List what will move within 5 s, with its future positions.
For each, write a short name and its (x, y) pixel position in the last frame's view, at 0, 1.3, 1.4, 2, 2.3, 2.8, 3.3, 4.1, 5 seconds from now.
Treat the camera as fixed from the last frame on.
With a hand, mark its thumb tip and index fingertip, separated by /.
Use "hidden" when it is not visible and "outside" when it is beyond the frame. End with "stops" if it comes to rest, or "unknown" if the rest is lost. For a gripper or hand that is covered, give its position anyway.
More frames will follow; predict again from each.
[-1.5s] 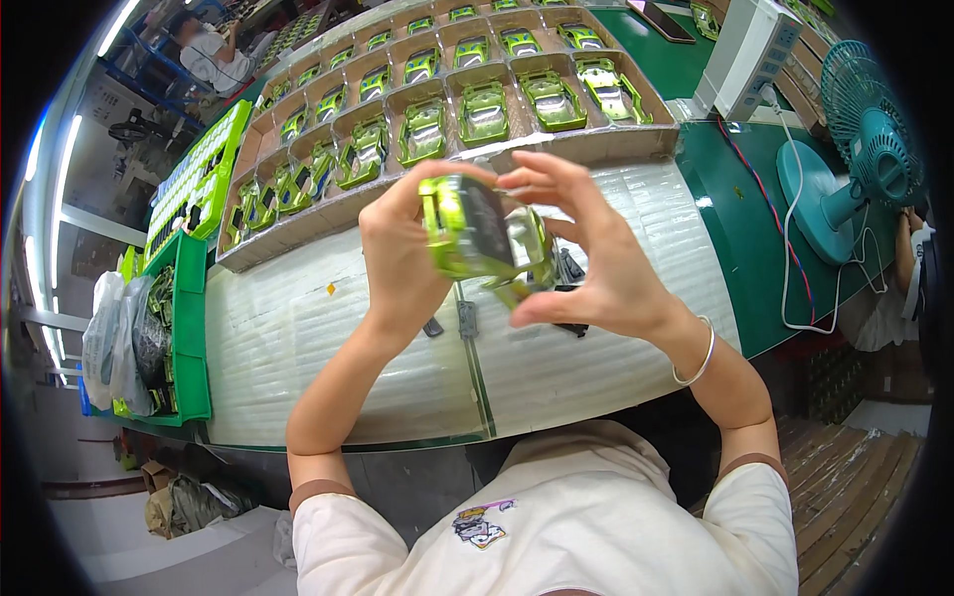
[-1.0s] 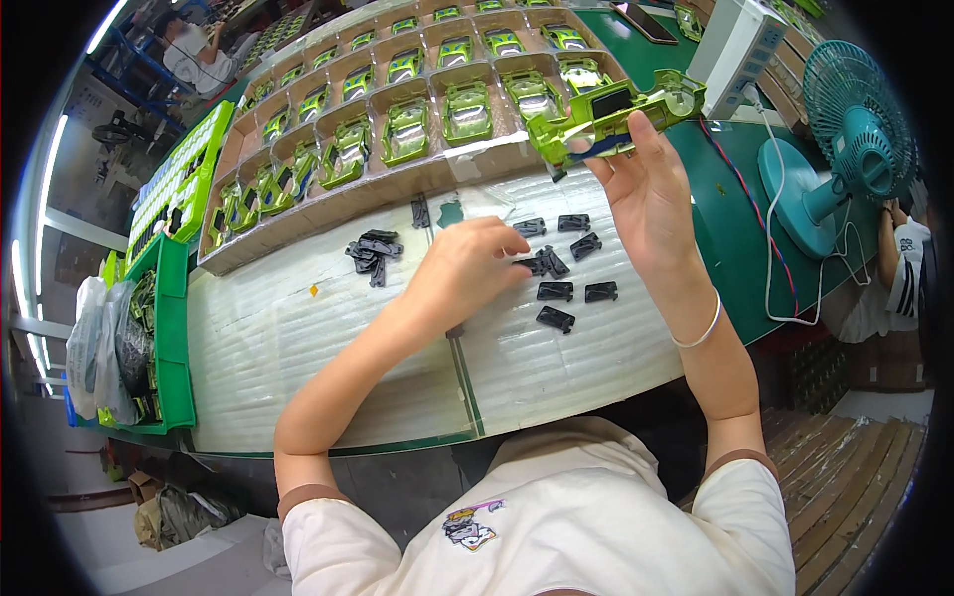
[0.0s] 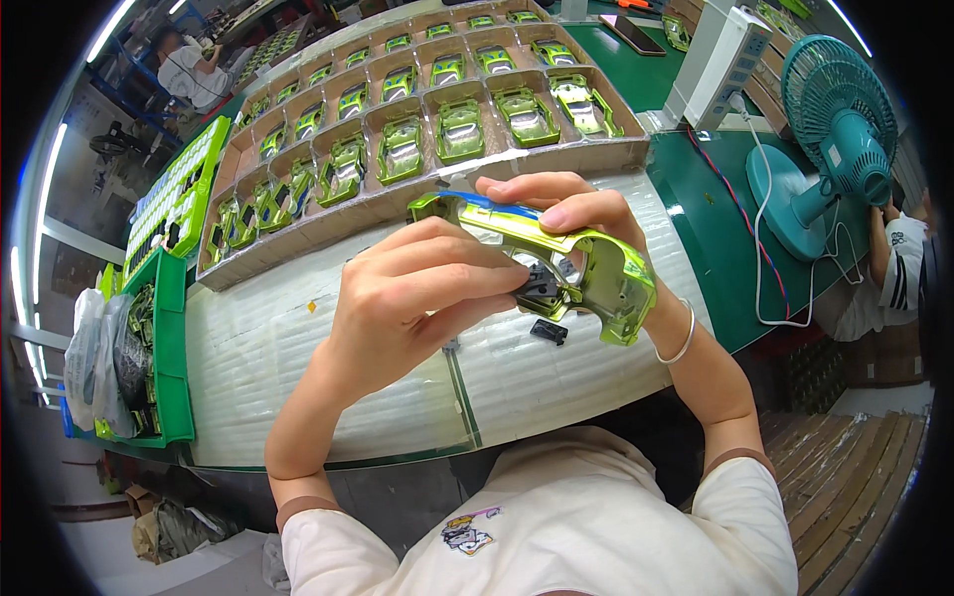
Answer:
green toy car shell: (540, 256) (544, 279) (544, 280) (554, 264) (569, 290) (583, 294) (589, 307) (587, 302) (587, 322)
small black plastic part: (537, 283) (543, 317) (544, 317) hidden hidden hidden hidden hidden hidden
left hand: (504, 309)/(519, 278) (512, 328)/(529, 308) (512, 326)/(527, 306) (502, 270)/(506, 212) (519, 280)/(522, 233) (559, 358)/(544, 255) (557, 365)/(542, 269) (562, 373)/(536, 272) (575, 393)/(520, 279)
right hand: (536, 304)/(541, 217) (525, 327)/(529, 226) (524, 330)/(528, 227) (540, 261)/(504, 187) (540, 292)/(539, 265) (534, 288)/(566, 251) (537, 304)/(576, 267) (553, 295)/(562, 262) (532, 313)/(569, 268)

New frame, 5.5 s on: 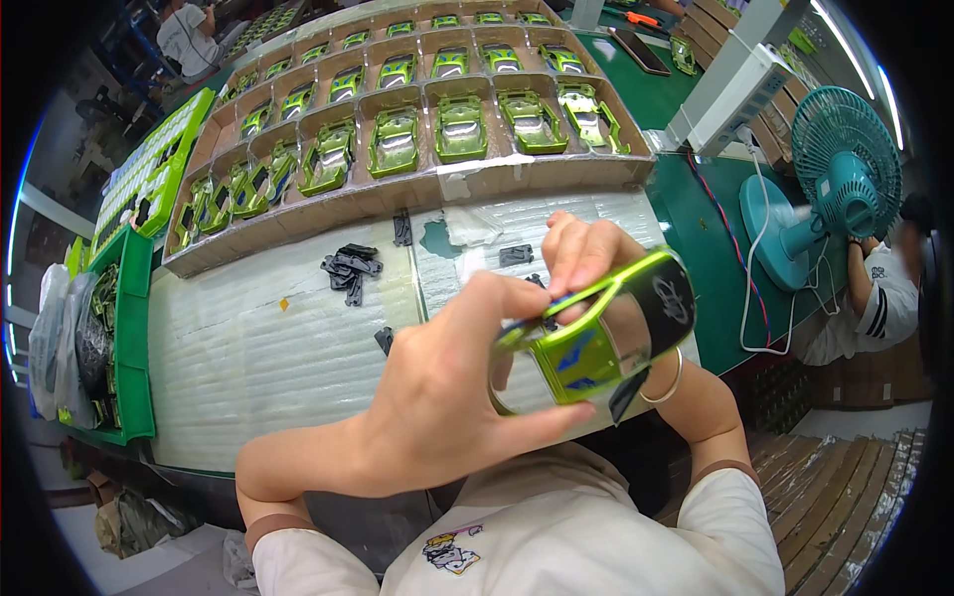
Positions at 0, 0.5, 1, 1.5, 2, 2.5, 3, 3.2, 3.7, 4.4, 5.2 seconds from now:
green toy car shell: (592, 335) (543, 239) (547, 287) (192, 130) (209, 142) stops
green toy car shell: (255, 119) (255, 119) (255, 119) (255, 119) (257, 116) (384, 81) (626, 159) (663, 152) (669, 179) (607, 258) (598, 289)
small black plastic part: hidden hidden hidden (537, 291) (537, 291) (537, 291) (537, 291) (539, 295) (552, 292) (588, 286) (596, 330)
left hand: (560, 407)/(527, 303) (546, 319)/(469, 229) (461, 225)/(540, 261) (213, 135)/(185, 138) (266, 121)/(246, 122) (342, 77)/(376, 79) (517, 210)/(513, 189) (526, 300)/(542, 286) (508, 293)/(540, 274) (535, 282)/(556, 264) (542, 327)/(573, 305)
right hand: (543, 321)/(572, 291) (613, 286)/(513, 171) (578, 358)/(522, 184) (519, 273)/(502, 195) (547, 236)/(528, 184) (584, 207)/(527, 142) (656, 187)/(605, 116) (662, 182)/(633, 114) (595, 224)/(673, 123) (570, 297)/(621, 229) (571, 329)/(607, 257)

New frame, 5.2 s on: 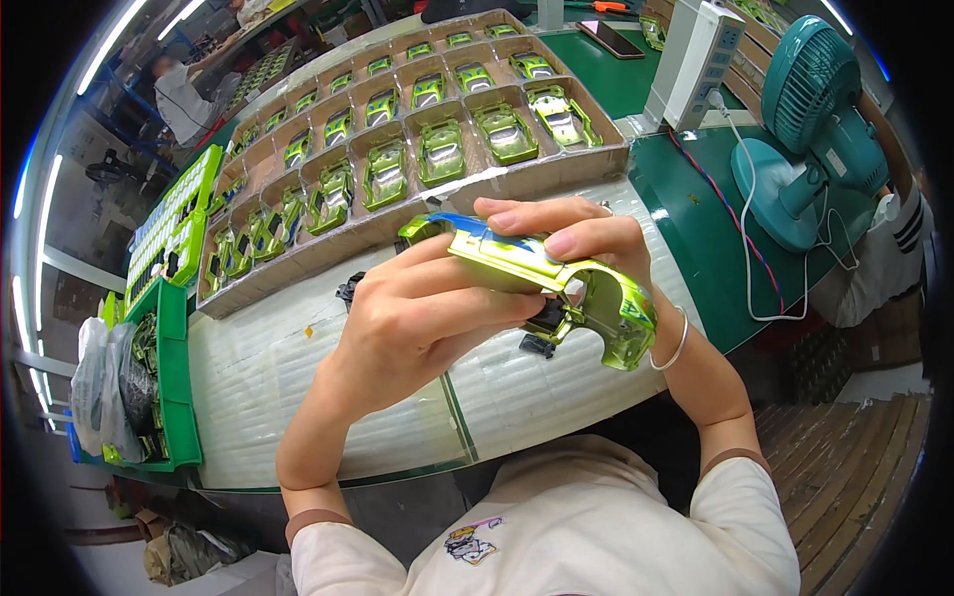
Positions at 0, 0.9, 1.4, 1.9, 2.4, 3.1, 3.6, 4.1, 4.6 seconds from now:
green toy car shell: (537, 279) (545, 254) (512, 239) (537, 262) (546, 276) (516, 225) (569, 284) (575, 305) (574, 263)
small black plastic part: (549, 316) (533, 282) (467, 227) (534, 292) (552, 314) (564, 321) (572, 326) (584, 347) hidden
left hand: (512, 321)/(532, 297) (495, 284)/(500, 268) (445, 218)/(465, 225) (499, 291)/(507, 283) (514, 321)/(523, 302) (509, 277)/(505, 234) (530, 335)/(551, 318) (528, 358)/(564, 331) (535, 333)/(524, 252)
right hand: (532, 319)/(541, 249) (510, 325)/(531, 187) (494, 311)/(508, 198) (520, 324)/(536, 202) (527, 340)/(529, 221) (504, 252)/(518, 189) (557, 331)/(558, 225) (559, 358)/(550, 266) (616, 293)/(549, 162)

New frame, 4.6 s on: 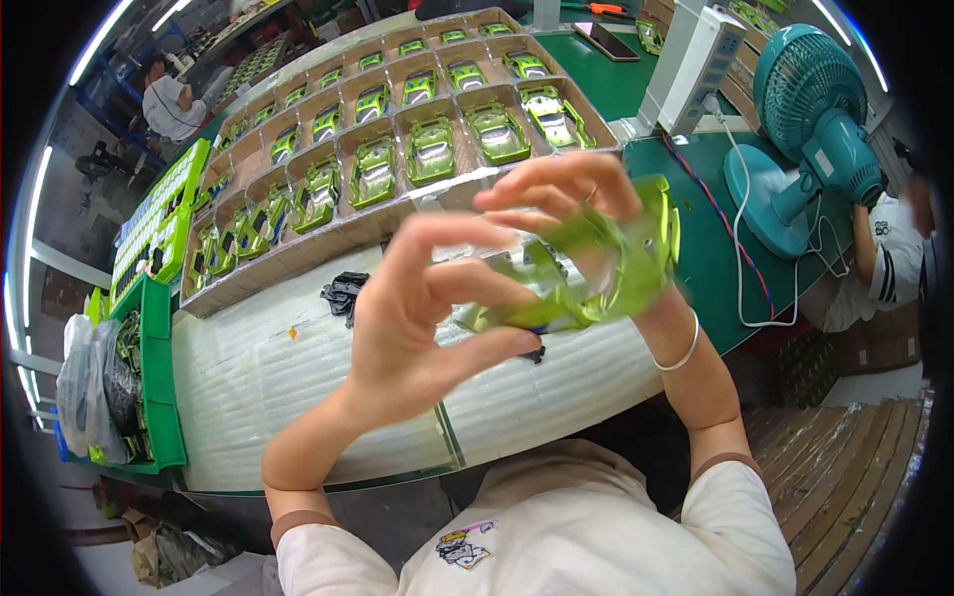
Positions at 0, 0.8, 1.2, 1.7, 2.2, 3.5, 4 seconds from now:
green toy car shell: (574, 268) (589, 280) (592, 301) (595, 306) (511, 180) (499, 233) (522, 196)
left hand: (529, 339)/(521, 255) (556, 354)/(535, 250) (554, 359)/(544, 273) (558, 367)/(541, 274) (460, 244)/(488, 200) (457, 236)/(448, 229) (384, 259)/(380, 250)
right hand: (616, 299)/(549, 162) (557, 266)/(569, 233) (536, 301)/(577, 264) (554, 307)/(575, 225) (563, 183)/(516, 164) (488, 288)/(508, 189) (508, 239)/(538, 155)

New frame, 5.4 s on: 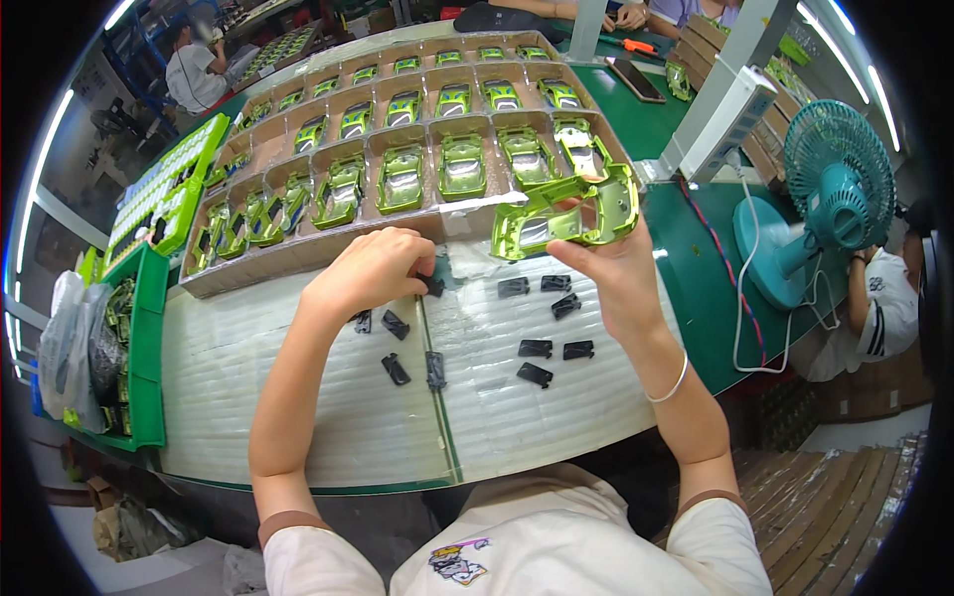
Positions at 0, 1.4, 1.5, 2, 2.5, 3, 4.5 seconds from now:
green toy car shell: (566, 213) (580, 201) (581, 201) (549, 238) (538, 239) (548, 213) (508, 262)
small black plastic part: (431, 282) hidden hidden (504, 243) (487, 261) (466, 270) (398, 311)
left hand: (420, 289)/(421, 271) (499, 285)/(500, 276) (497, 281)/(499, 273) (489, 245)/(493, 233) (468, 259)/(475, 247) (457, 267)/(457, 270) (397, 324)/(399, 293)
right hand: (551, 249)/(583, 183) (576, 218)/(600, 171) (574, 221)/(600, 170) (535, 288)/(558, 186) (523, 293)/(548, 194) (531, 255)/(555, 175) (510, 295)/(519, 224)

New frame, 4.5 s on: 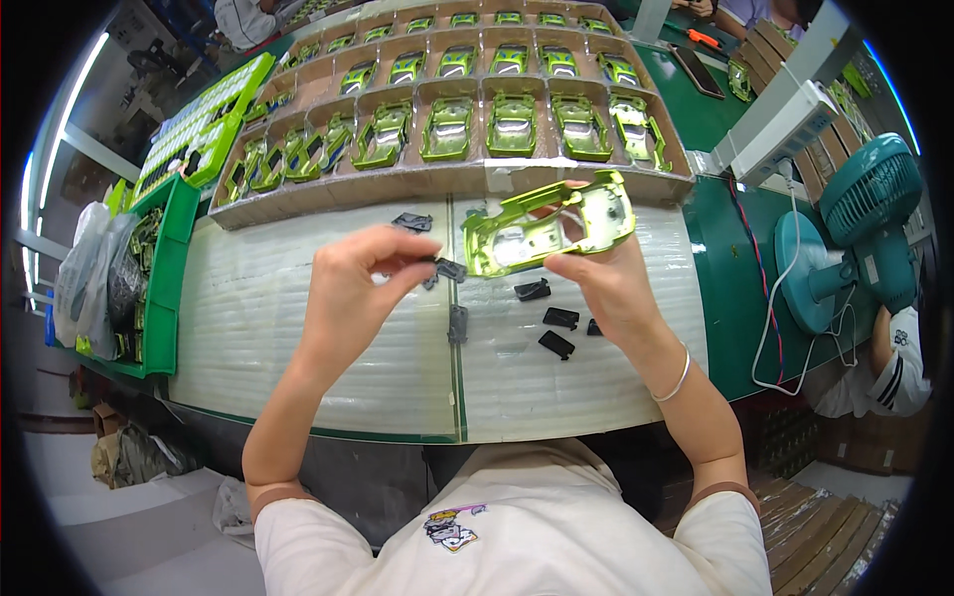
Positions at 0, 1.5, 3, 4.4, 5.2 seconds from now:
green toy car shell: (547, 225) (547, 235) (513, 287) (525, 285) (574, 245)
left hand: (425, 272)/(431, 241) (527, 213)/(514, 204) (550, 260)/(545, 242) (553, 253)/(560, 226) (548, 315)/(559, 275)
right hand: (544, 259)/(562, 188) (516, 277)/(555, 213) (557, 263)/(575, 240) (568, 255)/(579, 235) (628, 223)/(642, 205)

